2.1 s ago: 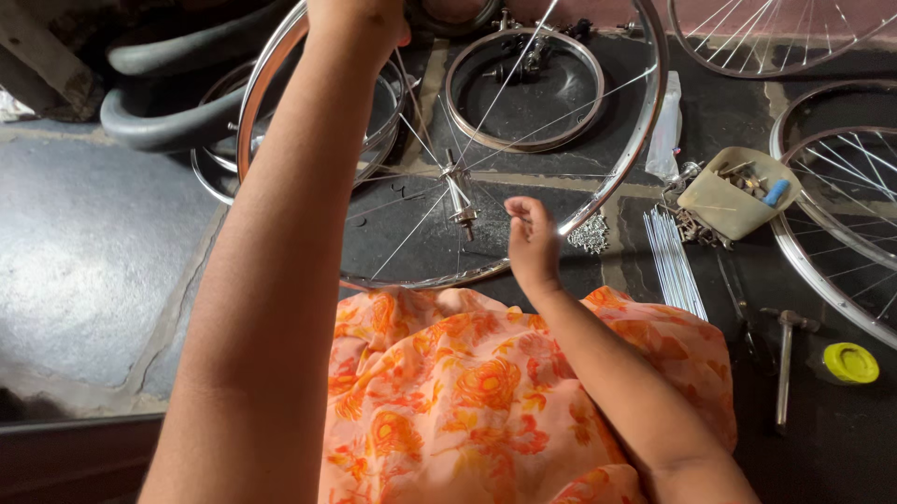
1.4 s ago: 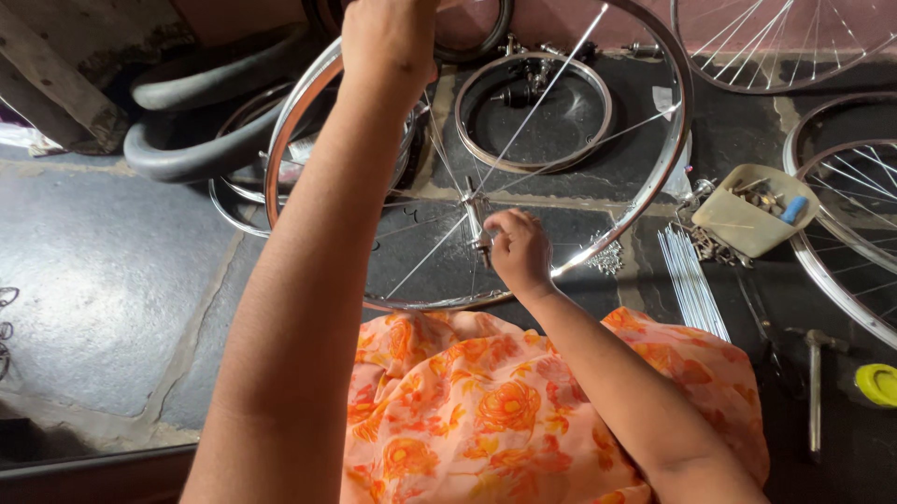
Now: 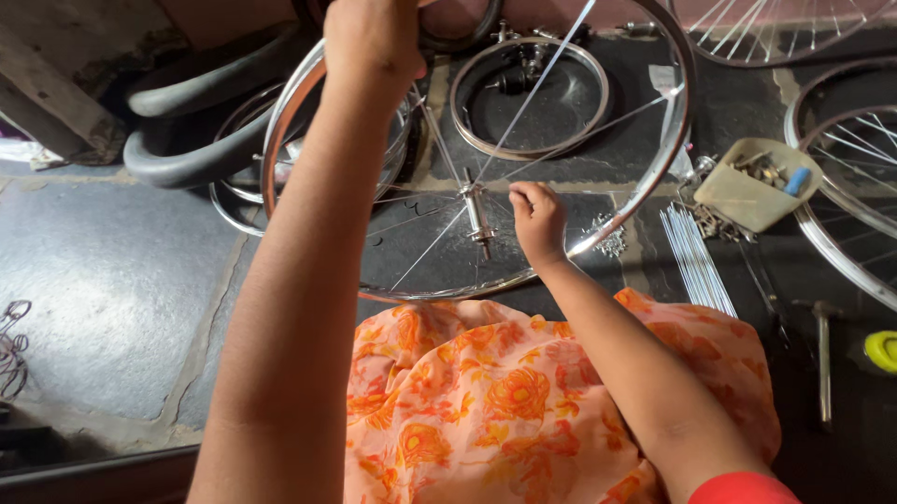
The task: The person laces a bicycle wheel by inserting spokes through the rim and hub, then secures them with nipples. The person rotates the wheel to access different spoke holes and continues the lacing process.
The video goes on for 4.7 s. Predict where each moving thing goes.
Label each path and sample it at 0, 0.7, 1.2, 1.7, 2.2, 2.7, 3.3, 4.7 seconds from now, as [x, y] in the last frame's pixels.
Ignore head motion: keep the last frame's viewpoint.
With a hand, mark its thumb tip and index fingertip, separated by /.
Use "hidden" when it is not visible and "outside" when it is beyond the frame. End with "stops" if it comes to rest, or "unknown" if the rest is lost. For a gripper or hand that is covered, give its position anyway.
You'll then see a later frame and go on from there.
partly laced chrome bicycle wheel: [474, 140] [476, 140] [540, 150] [484, 158] [477, 167] [451, 145] [455, 149] [444, 115]
left hand: [417, 62]/[416, 2] [407, 66]/outside [559, 24]/outside [448, 61]/[460, 39] [452, 111]/[489, 79] [407, 151]/[422, 97] [428, 129]/[457, 96] [406, 2]/outside
right hand: [511, 192]/[511, 187] [577, 207]/[607, 185] [649, 275]/[680, 242] [554, 339]/[558, 311] [575, 249]/[572, 242] [552, 245]/[551, 246] [750, 231]/[755, 229] [586, 273]/[586, 256]

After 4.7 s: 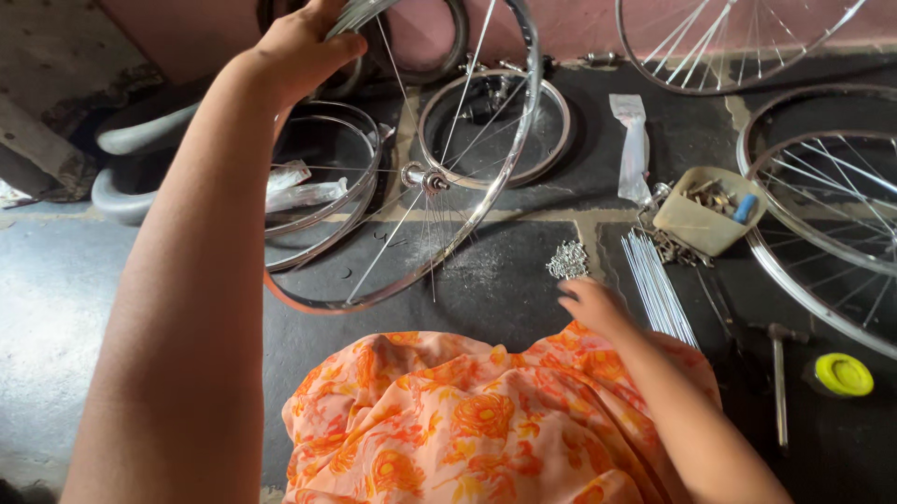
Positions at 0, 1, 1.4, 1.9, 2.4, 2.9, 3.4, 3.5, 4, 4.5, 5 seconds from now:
partly laced chrome bicycle wheel: [404, 151] [454, 160] [468, 163] [432, 184] [423, 165] [443, 199] [457, 204] [450, 202] [425, 196] [449, 196] [458, 192]
left hand: [359, 48]/[350, 24] [372, 237]/[378, 224] [443, 333]/[433, 321] [378, 229]/[363, 165] [408, 246]/[400, 173] [396, 358]/[398, 302] [370, 354]/[377, 302] [364, 348]/[364, 299] [336, 340]/[331, 286] [353, 344]/[359, 293] [364, 339]/[372, 287]
right hand: [557, 296]/[557, 280] [522, 314]/[520, 304] [414, 275]/[448, 202] [387, 378]/[387, 367] [435, 374]/[429, 363] [474, 346]/[479, 347] [517, 286]/[514, 286] [535, 241]/[535, 239] [469, 173]/[482, 164] [484, 187]/[493, 168] [466, 228]/[452, 199]

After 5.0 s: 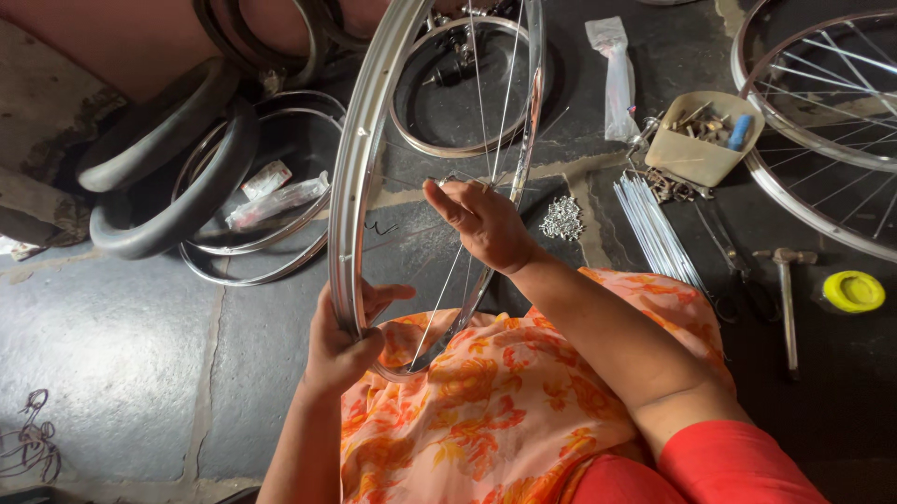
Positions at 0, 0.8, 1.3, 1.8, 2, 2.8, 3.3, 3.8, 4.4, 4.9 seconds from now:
partly laced chrome bicycle wheel: [435, 175] [438, 164] [439, 155] [420, 154] [419, 154] [424, 146] [442, 140] [450, 136] [458, 159] [451, 162]
left hand: [371, 336]/[368, 286] [349, 307]/[342, 257] [306, 261]/[309, 199] [297, 256]/[291, 198] [299, 256]/[292, 200] [284, 247]/[283, 181] [272, 208]/[281, 145] [277, 190]/[290, 129] [332, 256]/[328, 190] [372, 260]/[357, 246]
right hand: [451, 208]/[426, 188] [459, 149]/[449, 112] [448, 120]/[437, 85] [443, 118]/[435, 78] [445, 118]/[437, 82] [514, 137]/[511, 129] [552, 258]/[552, 243] [538, 277]/[537, 264] [552, 154]/[595, 119] [462, 159]/[443, 114]

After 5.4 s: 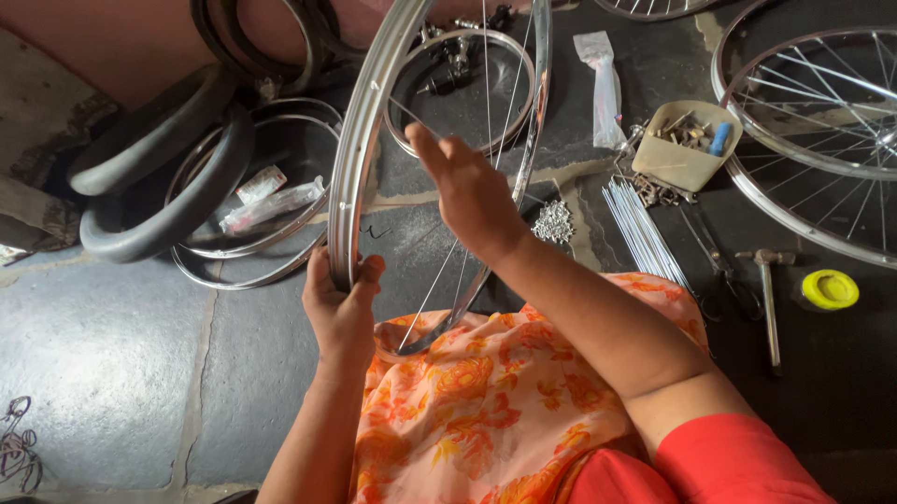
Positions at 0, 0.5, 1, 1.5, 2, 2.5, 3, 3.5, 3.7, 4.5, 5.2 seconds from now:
partly laced chrome bicycle wheel: [442, 165] [453, 163] [455, 175] [445, 175] [451, 172] [457, 175] [437, 175] [460, 163] [456, 166] [445, 191] [385, 185]
left hand: [378, 260]/[358, 264] [382, 281]/[364, 274] [380, 294]/[361, 291] [379, 298]/[359, 289] [384, 299]/[368, 288] [376, 306]/[362, 295] [362, 308]/[348, 308] [471, 349]/[465, 323] [445, 327]/[419, 266] [458, 290]/[441, 240] [409, 299]/[391, 249]
right hand: [446, 157]/[416, 124] [449, 137]/[474, 136] [534, 140]/[540, 110] [461, 162]/[474, 167] [459, 113]/[464, 70] [462, 26]/[443, 53] [406, 52]/[388, 69] [406, 224]/[403, 221] [462, 239]/[443, 224] [596, 200]/[606, 179] [563, 245]/[566, 245]

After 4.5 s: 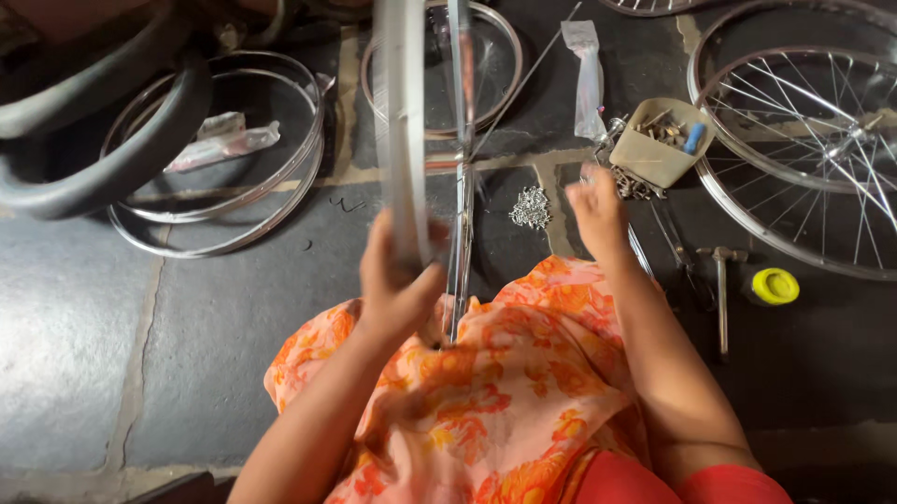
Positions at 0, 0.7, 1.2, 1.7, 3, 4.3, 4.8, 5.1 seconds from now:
partly laced chrome bicycle wheel: [432, 165] [370, 153] [368, 136] [416, 128] [421, 152] [436, 147] stops
left hand: [438, 270]/[424, 217] [389, 276]/[374, 222] [401, 233]/[384, 170] [507, 195]/[484, 159] [494, 219]/[499, 214] [518, 195]/[525, 191] stops
right hand: [572, 189]/[583, 170] [533, 232]/[535, 232] [532, 216]/[534, 216] [506, 273]/[491, 262] [527, 303]/[525, 302] [536, 194]/[536, 183] [538, 200]/[534, 185] [545, 201]/[527, 183]

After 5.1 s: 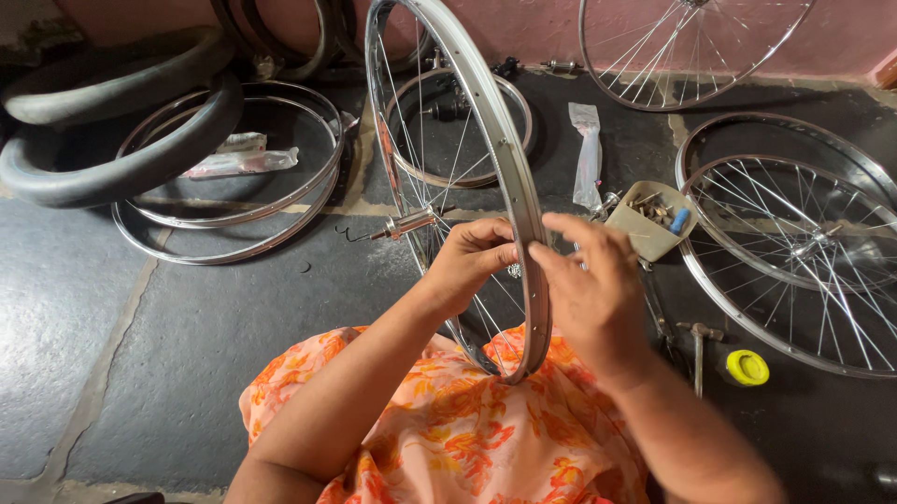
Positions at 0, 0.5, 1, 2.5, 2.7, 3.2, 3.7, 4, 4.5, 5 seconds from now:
left hand: [518, 251]/[522, 245] [508, 248]/[516, 242] [506, 249]/[511, 244] [511, 244]/[536, 228] [512, 249]/[519, 240] [517, 249]/[522, 242] [518, 253]/[536, 243] [513, 249]/[524, 243] [514, 249]/[523, 241] [517, 247]/[532, 234]
right hand: [547, 259]/[533, 240] [525, 258]/[525, 239] [533, 266]/[524, 250] [526, 253]/[528, 244] [528, 258]/[524, 244] [531, 256]/[529, 238] [540, 314]/[564, 278] [541, 265]/[526, 244] [535, 263]/[526, 244] [532, 267]/[523, 245]

